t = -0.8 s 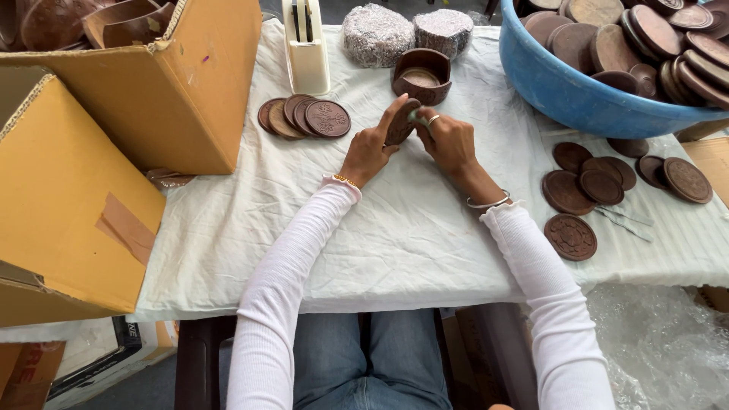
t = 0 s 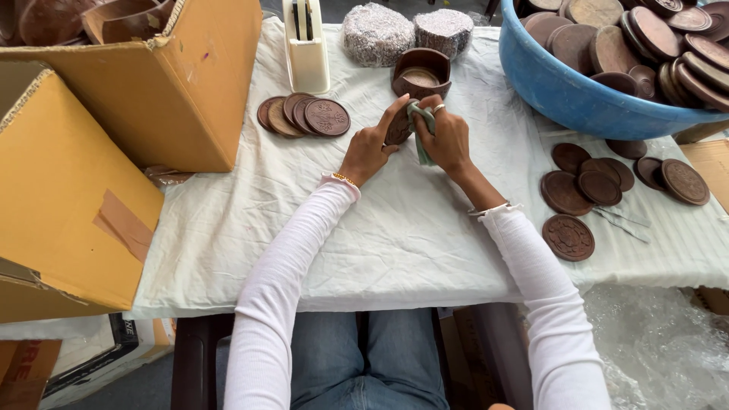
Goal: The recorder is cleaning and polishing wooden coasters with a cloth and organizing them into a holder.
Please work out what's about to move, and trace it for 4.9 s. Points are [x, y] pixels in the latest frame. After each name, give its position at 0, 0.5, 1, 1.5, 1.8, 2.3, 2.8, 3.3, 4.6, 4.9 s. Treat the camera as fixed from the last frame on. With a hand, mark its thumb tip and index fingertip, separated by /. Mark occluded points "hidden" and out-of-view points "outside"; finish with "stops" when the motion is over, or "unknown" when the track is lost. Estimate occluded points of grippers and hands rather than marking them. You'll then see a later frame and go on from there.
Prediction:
light green polishing cloth: [421, 131] [421, 130] [414, 130] [403, 135] [426, 124] [400, 131] [402, 139] [401, 130] [430, 114] [411, 107]
right hand: [414, 117]/[421, 107] [414, 119]/[421, 108] [411, 135]/[413, 121] [404, 137]/[407, 128] [416, 116]/[424, 111] [400, 128]/[406, 121] [399, 138]/[403, 129] [405, 131]/[409, 122] [430, 100]/[436, 98] [422, 107]/[421, 98]

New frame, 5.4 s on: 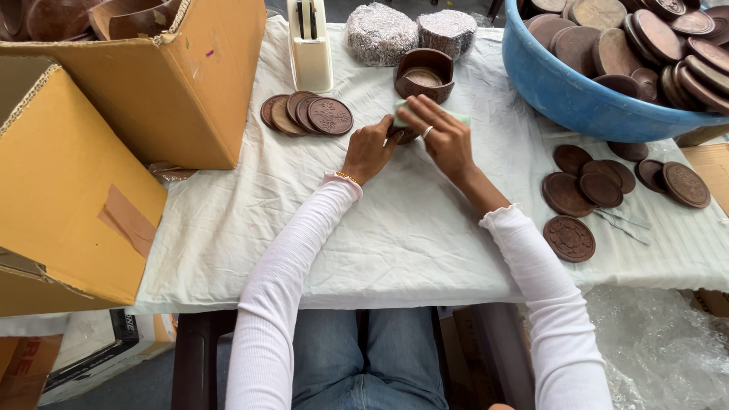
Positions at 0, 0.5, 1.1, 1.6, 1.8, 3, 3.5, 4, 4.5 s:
round carved wooden coaster: [404, 130] [405, 124] [407, 125] [401, 129] [401, 128] [400, 124] [392, 128] [388, 125] [384, 122]
light green polishing cloth: [421, 116] [425, 114] [418, 107] [414, 116] [408, 119] [418, 119] [403, 118] [388, 115] [394, 109]
right hand: [419, 121]/[404, 107] [429, 110]/[420, 90] [423, 112]/[414, 93] [424, 121]/[408, 103] [415, 125]/[395, 109] [420, 121]/[411, 99] [411, 131]/[393, 97] [399, 139]/[375, 118] [404, 131]/[392, 96]

